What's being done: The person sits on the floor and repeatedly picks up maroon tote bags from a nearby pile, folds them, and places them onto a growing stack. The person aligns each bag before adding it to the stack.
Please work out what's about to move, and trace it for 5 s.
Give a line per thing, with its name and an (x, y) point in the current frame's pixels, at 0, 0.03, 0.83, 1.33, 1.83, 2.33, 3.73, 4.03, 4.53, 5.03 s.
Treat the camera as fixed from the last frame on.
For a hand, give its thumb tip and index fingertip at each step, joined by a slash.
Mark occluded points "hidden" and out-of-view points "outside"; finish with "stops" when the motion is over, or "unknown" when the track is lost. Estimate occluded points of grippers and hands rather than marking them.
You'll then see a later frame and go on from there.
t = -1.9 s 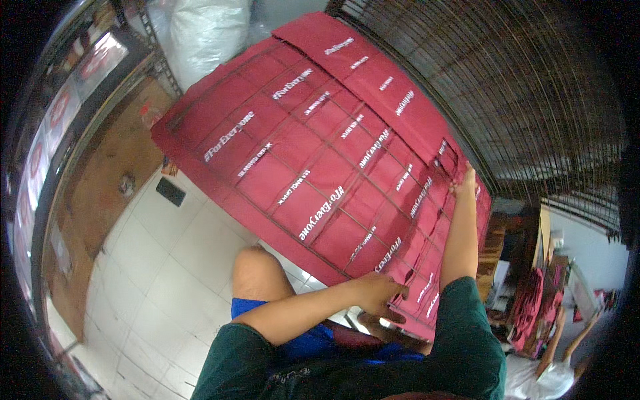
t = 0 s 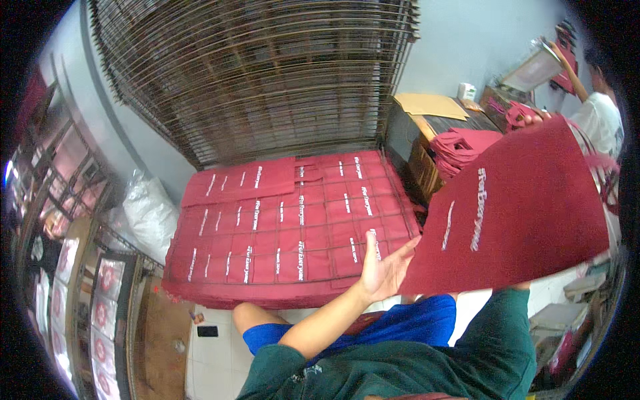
maroon printed tote bag: (505, 215) (529, 223) (384, 255) (297, 141) (314, 163) stops
maroon printed tote bag: hidden hidden hidden hidden hidden hidden hidden (534, 113) (520, 136) (497, 116)
left hand: (394, 229)/(439, 237) (397, 224)/(443, 228) (358, 254)/(361, 220) (253, 155)/(225, 142) (358, 280)/(352, 259) (350, 272)/(347, 255) (359, 295)/(362, 274) (363, 313)/(366, 298) (360, 321)/(362, 309) (378, 299)/(389, 296)
right hand: (568, 117)/(575, 99) (568, 115)/(574, 95) (466, 248)/(455, 236) (393, 155)/(396, 135) (372, 161)/(372, 157) (367, 159)/(366, 155) (497, 175)/(507, 165) (529, 160)/(551, 161) (514, 159)/(520, 143) (533, 106)/(533, 99)

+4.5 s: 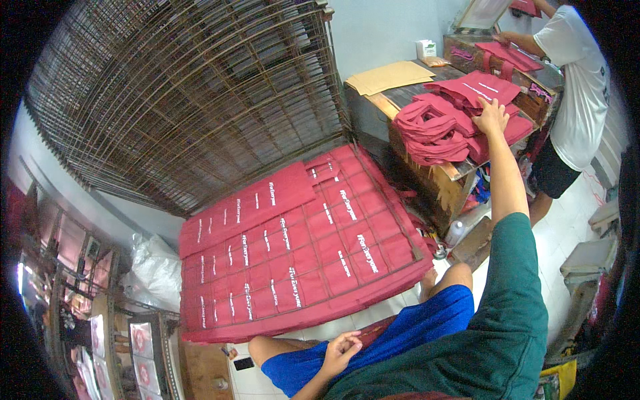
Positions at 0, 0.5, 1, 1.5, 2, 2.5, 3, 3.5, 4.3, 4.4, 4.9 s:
maroon printed tote bag: (478, 90) (435, 83) (407, 232) (349, 279) (302, 174) (330, 167) stops
left hand: (360, 344)/(358, 331) (365, 323)/(379, 314) (338, 266)/(365, 251) (325, 307)/(300, 274) (255, 241)/(215, 229) (292, 361)/(278, 353) (289, 359)/(276, 352) (289, 360)/(276, 352) (370, 339)/(366, 332) (361, 331)/(359, 328) (351, 327)/(348, 324)
right hand: (481, 118)/(482, 97) (476, 52)/(473, 44) (470, 73)/(436, 61) (437, 262)/(432, 248) (370, 158)/(370, 143) (378, 159)/(379, 149) (381, 159)/(384, 151) (385, 160)/(393, 151) (449, 186)/(459, 159) (447, 189)/(459, 161) (521, 111)/(514, 115)

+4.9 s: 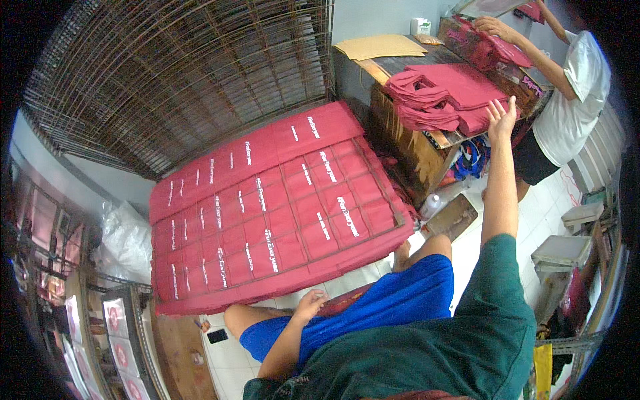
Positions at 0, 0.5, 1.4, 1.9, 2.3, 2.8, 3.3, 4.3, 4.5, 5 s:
maroon printed tote bag: (495, 48) (448, 76) (196, 186) (135, 214) (169, 239) (170, 233) stops
left hand: (328, 296)/(324, 292) (337, 299)/(329, 292) (171, 187)/(175, 165) (94, 233)/(91, 220) (253, 349)/(230, 323) (273, 344)/(256, 326) (269, 346)/(253, 328) (209, 249)/(191, 253) (211, 242)/(195, 247) (207, 243)/(190, 246)
right hand: (512, 96)/(503, 100) (464, 70)/(465, 57) (329, 211)/(298, 222) (193, 229)/(196, 193) (199, 247)/(198, 228) (200, 240)/(199, 223) (198, 241)/(199, 226) (389, 213)/(387, 203) (411, 216)/(411, 209) (429, 206)/(430, 200)

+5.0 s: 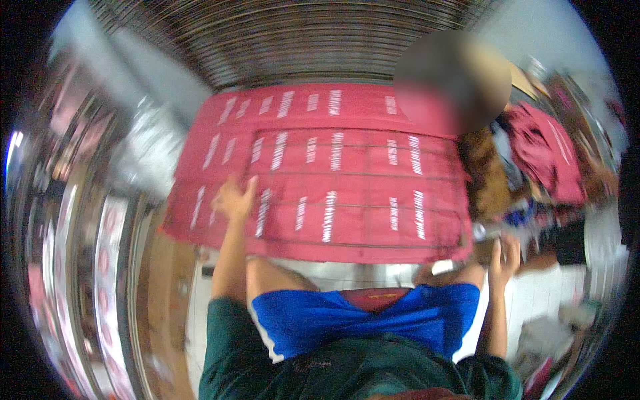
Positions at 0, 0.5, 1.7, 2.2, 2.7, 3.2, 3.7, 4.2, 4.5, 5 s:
maroon printed tote bag: (555, 145) (561, 143) (477, 233) (387, 246) (287, 125) (281, 155) (275, 150) stops
left hand: (256, 180)/(232, 177) (370, 296)/(364, 267) (378, 288)/(385, 214) (324, 238)/(330, 193) (221, 148)/(208, 121) (242, 171)/(237, 160) (239, 174)/(231, 166) (238, 175)/(231, 168) stops
right hand: (499, 242)/(501, 237) (556, 172)/(562, 161) (535, 265)/(539, 245) (466, 240)/(468, 204) (412, 120)/(409, 113) (365, 140)/(365, 133) (357, 138)/(357, 129) (360, 140)/(360, 129) (365, 144)/(370, 133) (364, 156)/(380, 145)

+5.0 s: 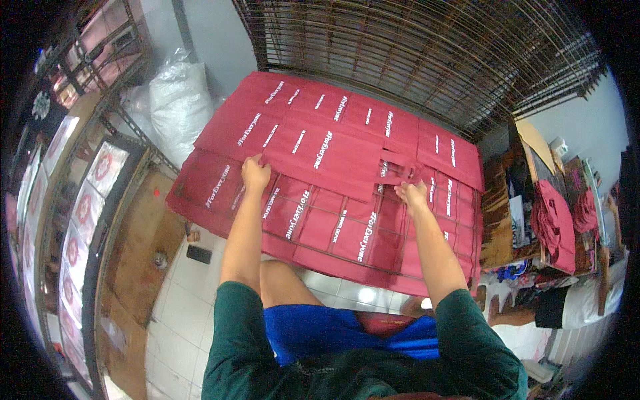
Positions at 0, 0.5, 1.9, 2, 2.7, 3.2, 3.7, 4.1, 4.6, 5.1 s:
maroon printed tote bag: hidden hidden (595, 222) (595, 222) (588, 220) (590, 222) (574, 280) (536, 270) (466, 240) (392, 162)
left hand: (267, 164)/(259, 154) (316, 214)/(295, 190) (379, 342)/(371, 329) (377, 337)/(369, 325) (373, 329)/(364, 320) (380, 329)/(374, 320) (473, 236)/(513, 249) (470, 247)/(476, 227) (422, 209)/(410, 163) (310, 240)/(273, 207)
right hand: (404, 184)/(418, 178) (434, 221)/(444, 214) (528, 262)/(543, 257) (550, 261)/(558, 259) (571, 219)/(572, 218) (596, 214)/(598, 212) (605, 237)/(608, 228) (528, 294)/(525, 280) (505, 249)/(503, 227) (446, 183)/(449, 178)

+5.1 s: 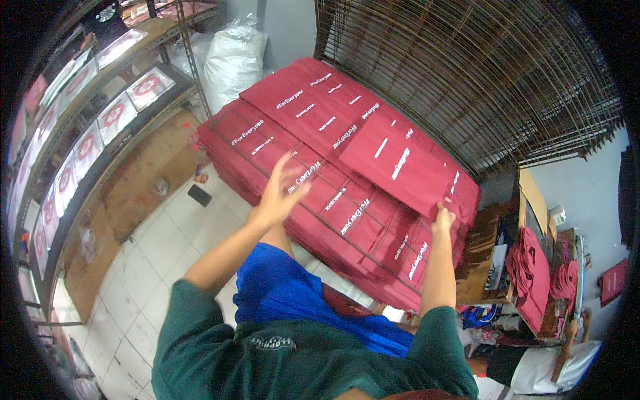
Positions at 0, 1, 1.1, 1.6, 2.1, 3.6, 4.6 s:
maroon printed tote bag: hidden hidden hidden hidden hidden (557, 275) (505, 319)
left hand: (312, 189)/(292, 155) (264, 279)/(260, 256) (263, 278)/(260, 255) (264, 277)/(261, 254) (262, 276)/(259, 253) (254, 271)/(249, 248) (447, 265)/(460, 272)
right hand: (441, 203)/(445, 200) (437, 205)/(441, 212) (436, 207)/(442, 211) (431, 206)/(446, 217) (431, 207)/(450, 219) (532, 285)/(538, 286) (576, 321)/(580, 310)

